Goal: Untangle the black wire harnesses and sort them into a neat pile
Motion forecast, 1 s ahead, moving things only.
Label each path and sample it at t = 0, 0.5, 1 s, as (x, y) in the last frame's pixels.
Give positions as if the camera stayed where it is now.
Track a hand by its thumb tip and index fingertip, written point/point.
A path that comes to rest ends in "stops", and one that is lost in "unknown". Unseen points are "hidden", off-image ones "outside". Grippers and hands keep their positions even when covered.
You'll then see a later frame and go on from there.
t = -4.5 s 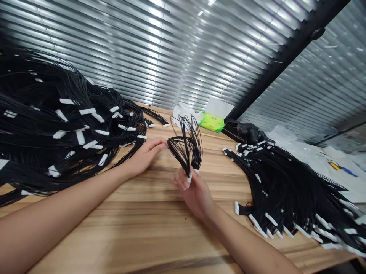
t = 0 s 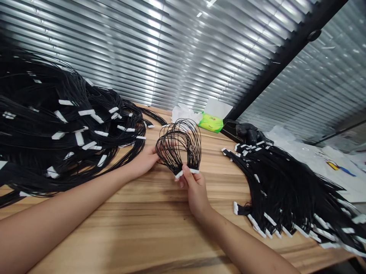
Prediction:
left hand: (172, 150)/(176, 146) (166, 155)/(166, 158) (172, 158)/(174, 157)

